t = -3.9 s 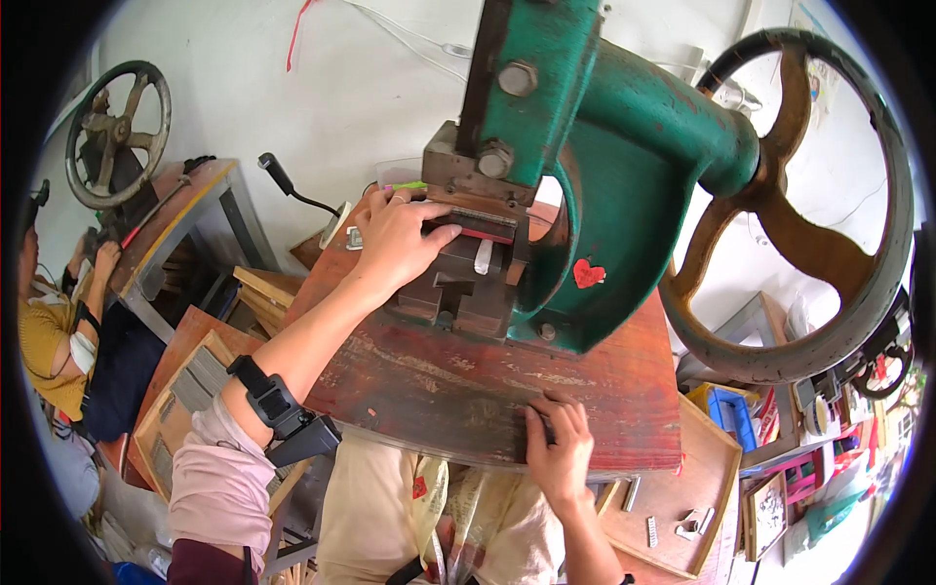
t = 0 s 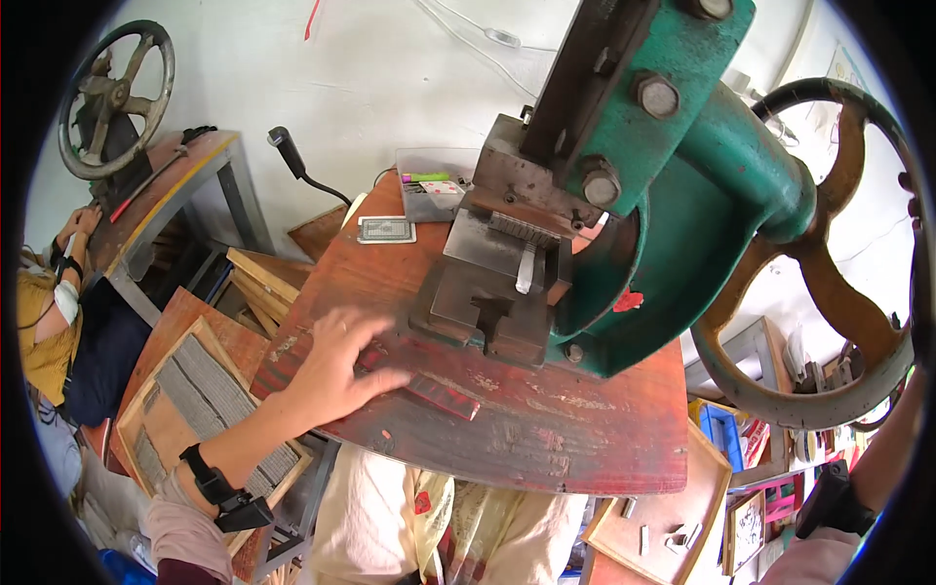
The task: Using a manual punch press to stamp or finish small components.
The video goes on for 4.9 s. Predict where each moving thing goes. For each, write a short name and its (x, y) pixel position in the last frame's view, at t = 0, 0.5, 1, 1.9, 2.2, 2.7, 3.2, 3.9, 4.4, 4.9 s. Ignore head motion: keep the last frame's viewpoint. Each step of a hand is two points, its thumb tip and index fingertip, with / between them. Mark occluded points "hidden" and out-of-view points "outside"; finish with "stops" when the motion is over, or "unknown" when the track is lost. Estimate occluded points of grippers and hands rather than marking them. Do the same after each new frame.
bundle of metal link strips: (524, 231) (524, 230) (415, 319) (489, 539) (502, 551) (469, 545) (453, 531) hidden hidden hidden
left hand: (399, 378)/(393, 335) (512, 240)/(505, 214) (414, 336)/(387, 329) (476, 542)/(462, 552) (490, 552)/(478, 562) (444, 522)/(481, 519) (444, 518)/(459, 520) (222, 491)/(219, 483) (241, 503)/(242, 493) (243, 508)/(241, 495)

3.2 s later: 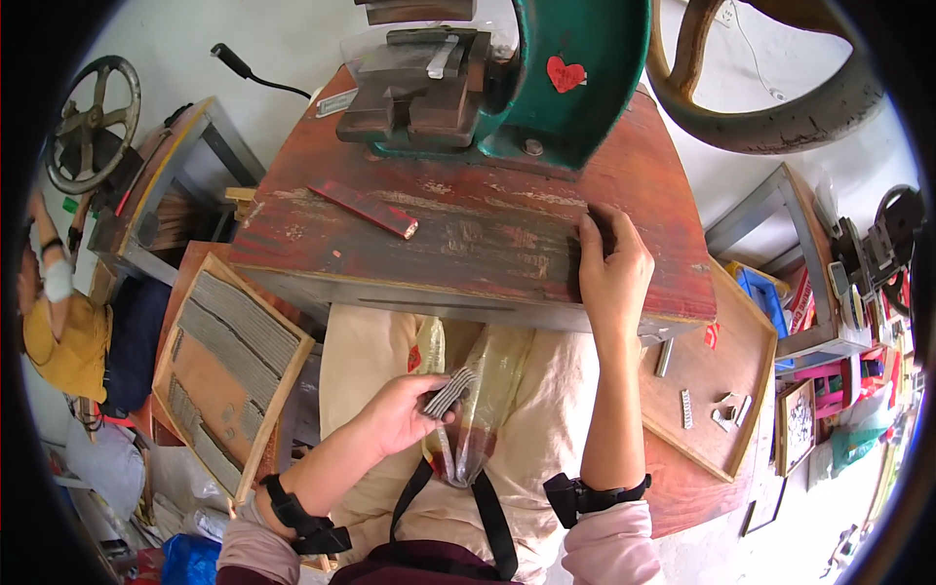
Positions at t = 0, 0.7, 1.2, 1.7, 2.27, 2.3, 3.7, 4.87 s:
bundle of metal link strips: hidden (254, 416) (259, 417) (258, 415) (259, 413) (260, 412) (484, 227) (445, 59)
left hand: (437, 376)/(458, 381) (242, 406)/(240, 401) (261, 415)/(263, 406) (263, 420)/(262, 409) (262, 423)/(260, 405) (262, 424)/(260, 405) (456, 255)/(474, 208) (357, 237)/(363, 195)
right hand: (593, 219)/(598, 209) (636, 225)/(636, 214) (617, 221)/(632, 216) (619, 220)/(632, 218) (637, 225)/(640, 215) (635, 225)/(638, 215) (510, 253)/(514, 207) (491, 74)/(506, 39)

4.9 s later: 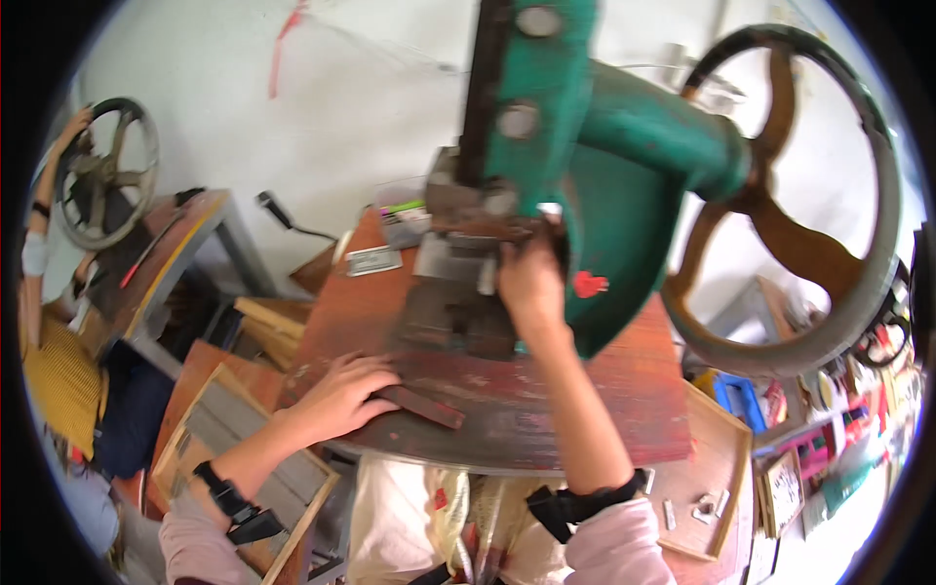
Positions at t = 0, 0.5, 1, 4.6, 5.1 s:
flat red bar: (412, 401) (437, 320) (460, 246) (438, 327) (414, 354)
left hand: (398, 408)/(403, 371) (381, 239)/(383, 220) (444, 255)/(426, 231) (413, 339)/(400, 311) (454, 244)/(449, 223)
right hand: (517, 256)/(532, 221) (454, 243)/(469, 227) (585, 404)/(603, 374) unknown

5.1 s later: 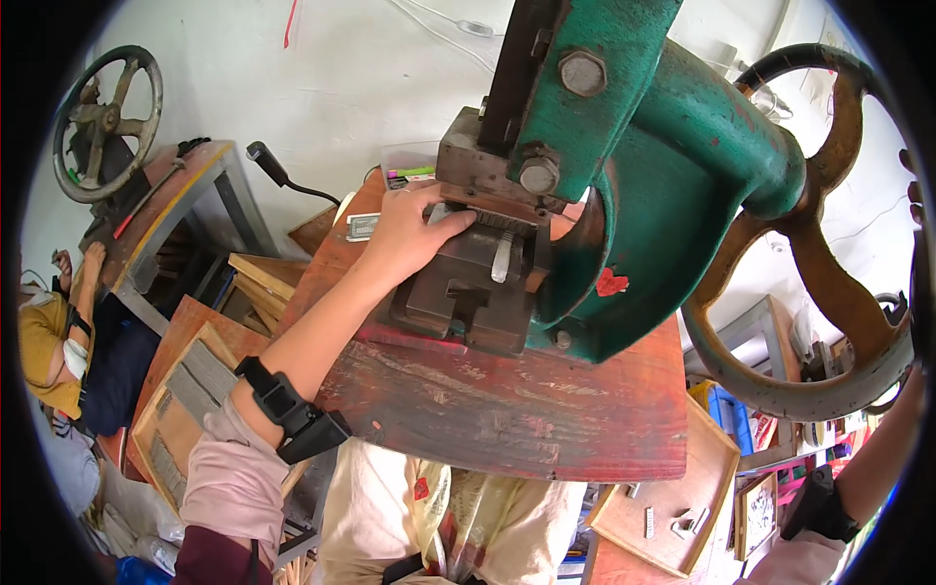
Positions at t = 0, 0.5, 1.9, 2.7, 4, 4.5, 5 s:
bundle of metal link strips: (500, 222) (467, 233) (478, 553) (462, 538) hidden hidden hidden
left hand: (471, 222)/(468, 198) (455, 249)/(434, 230) (465, 559)/(461, 542) (448, 520)/(470, 504) (252, 501)/(252, 496) (261, 510)/(257, 495) (259, 507)/(258, 492)

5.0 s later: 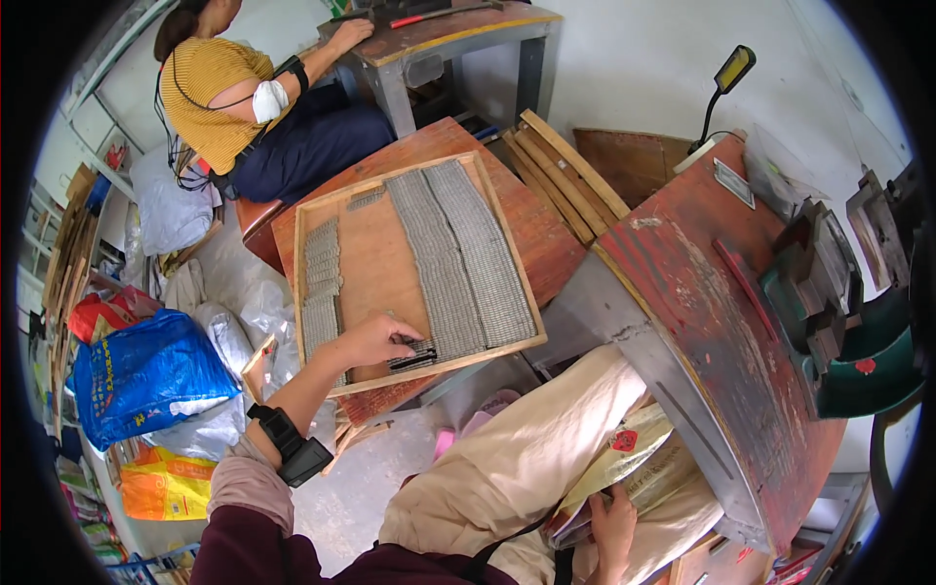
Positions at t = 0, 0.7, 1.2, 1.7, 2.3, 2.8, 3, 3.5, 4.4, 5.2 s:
flat red bar: (746, 288) (746, 288) (746, 288) (746, 288) (746, 288) (746, 288) (746, 288) (746, 288) (746, 288) (825, 253)
bundle of metal link strips: (411, 348) (413, 336) (729, 415) (760, 428) (752, 424) (750, 418) (747, 416) (745, 415) (832, 253) (836, 253)
left hand: (412, 355)/(423, 340) (413, 347)/(423, 330) (719, 417)/(739, 404) (740, 436)/(767, 419) (734, 433)/(775, 405) (730, 421)/(777, 386) (730, 416)/(772, 383) (731, 419)/(767, 390) (799, 224)/(794, 173) (821, 252)/(811, 223)
right hand: (593, 495)/(606, 485) (592, 497)/(604, 489) (720, 486)/(756, 461) (765, 444)/(795, 419) (747, 442)/(782, 415) (747, 442)/(772, 420) (746, 439)/(772, 419) (742, 440)/(770, 416) (844, 276)/(866, 270) (837, 320)/(868, 306)

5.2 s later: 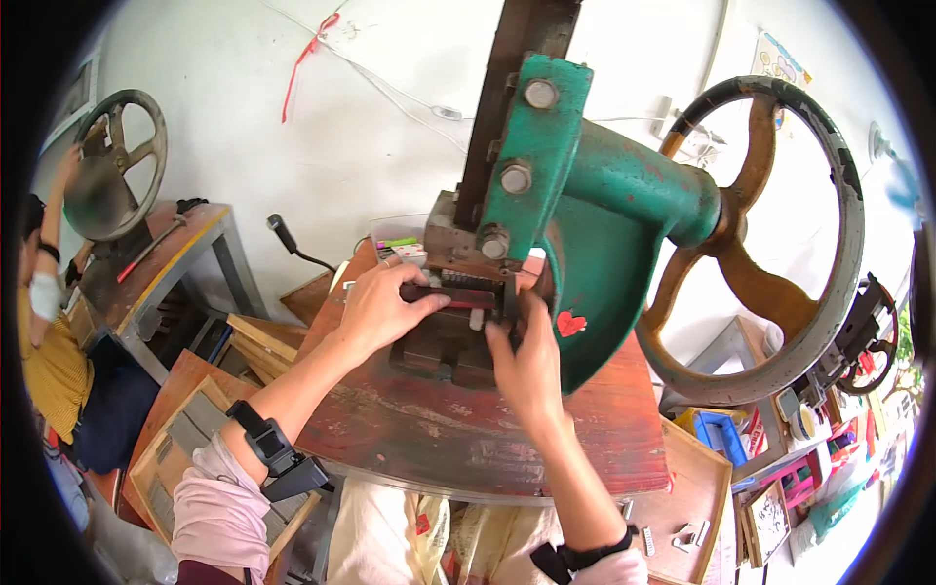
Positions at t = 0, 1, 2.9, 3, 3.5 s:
large spoked press handwheel: (746, 237) (746, 237) (761, 249) (737, 250) (740, 260)
left hand: (439, 301)/(421, 284) (444, 290)/(429, 268) (465, 294)/(443, 278) stops
right hand: (495, 333)/(526, 291) (558, 463)/(562, 452) (804, 367)/(805, 366) (813, 322)/(803, 319) (778, 359)/(775, 354)

